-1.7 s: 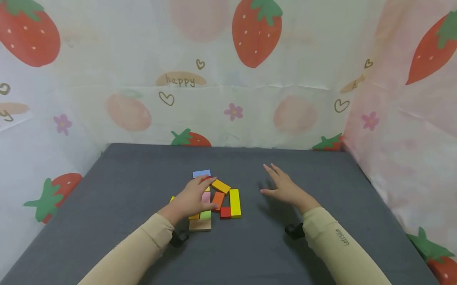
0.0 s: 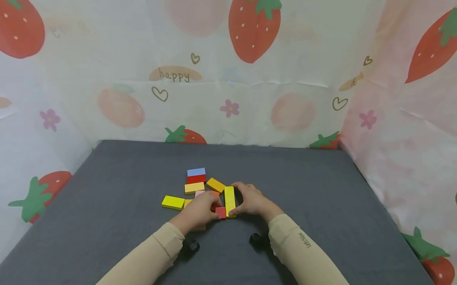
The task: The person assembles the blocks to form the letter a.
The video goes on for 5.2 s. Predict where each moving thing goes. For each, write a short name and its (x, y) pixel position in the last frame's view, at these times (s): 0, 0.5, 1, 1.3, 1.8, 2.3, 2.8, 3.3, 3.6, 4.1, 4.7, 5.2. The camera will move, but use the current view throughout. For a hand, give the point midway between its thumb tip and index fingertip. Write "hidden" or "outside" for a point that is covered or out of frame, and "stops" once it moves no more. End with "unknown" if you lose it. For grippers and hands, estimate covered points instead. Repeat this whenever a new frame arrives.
small red square block: (221, 212) (221, 214) (231, 211) (244, 211) (267, 212) (274, 213) stops
long yellow block: (230, 201) (231, 202) (243, 194) (257, 188) (276, 187) (283, 190) (280, 192) (275, 193) stops
left hand: (220, 209) (221, 209) (230, 205) (242, 204) (263, 204) (269, 204) (266, 205) (266, 203) (265, 202) (265, 202) (265, 200) (240, 192)
right hand: (227, 195) (229, 190) (240, 181) (255, 176) (272, 175) (279, 178) (277, 179) (270, 181) (268, 183) (269, 186) stops

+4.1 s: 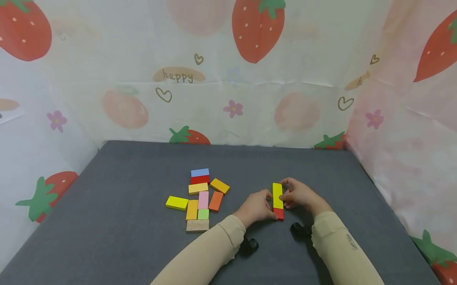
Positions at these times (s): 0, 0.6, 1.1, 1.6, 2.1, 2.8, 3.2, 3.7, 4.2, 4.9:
dark orange block: (216, 201) (216, 201) (216, 201) (216, 201) (217, 201) (220, 202) (222, 201) (225, 203) (230, 197) (253, 188)
left hand: (269, 203) (269, 202) (244, 193) (216, 192) (217, 196) (220, 197) (222, 197) (223, 204) (227, 194) (248, 184)

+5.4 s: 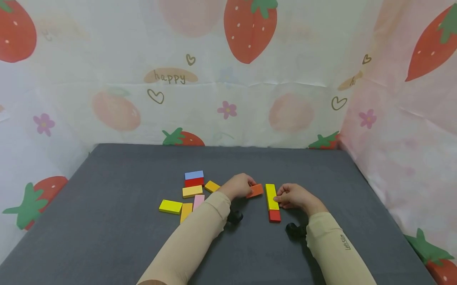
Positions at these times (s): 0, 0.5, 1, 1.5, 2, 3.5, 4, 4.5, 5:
left hand: (250, 186) (253, 183) (253, 183) (254, 184) (253, 182) (220, 176) (209, 181) (211, 182) (211, 186)

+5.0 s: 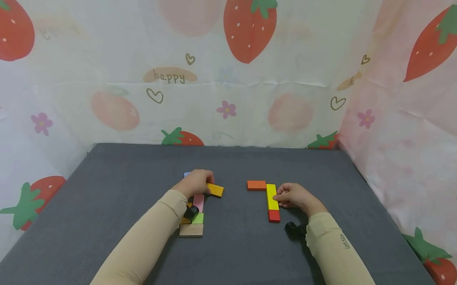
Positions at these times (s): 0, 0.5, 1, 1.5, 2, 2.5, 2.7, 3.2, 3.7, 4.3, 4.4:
amber yellow block: (215, 190) (216, 192) (224, 189) (234, 187) (238, 185) stops
left hand: (210, 186) (213, 190) (220, 188) (229, 183) (231, 181) (235, 182) (235, 182) (235, 181) (231, 181) (213, 179) (209, 182)

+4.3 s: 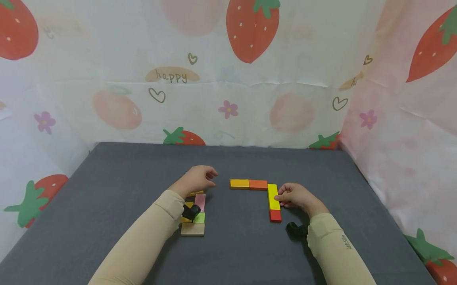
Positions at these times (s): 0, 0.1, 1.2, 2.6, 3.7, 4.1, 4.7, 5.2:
plain wooden block: (193, 230) (193, 230) (193, 230) (195, 236) (226, 228) (252, 223) (273, 224) (279, 228)
left hand: (215, 179) (210, 182) (195, 216) (194, 232) (224, 219) (247, 214) (265, 215) (269, 220)

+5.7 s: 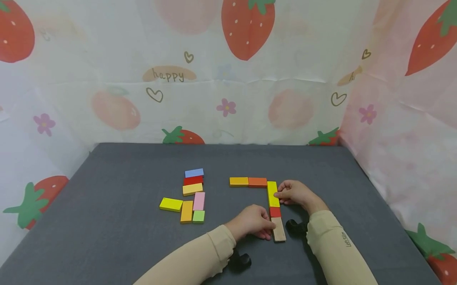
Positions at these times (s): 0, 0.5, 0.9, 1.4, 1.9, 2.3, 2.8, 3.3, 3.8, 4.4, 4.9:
left hand: (268, 222) (268, 233) (268, 233) (267, 232) (254, 217) (233, 207) (198, 198) (170, 196) (172, 198) (172, 203) (173, 205)

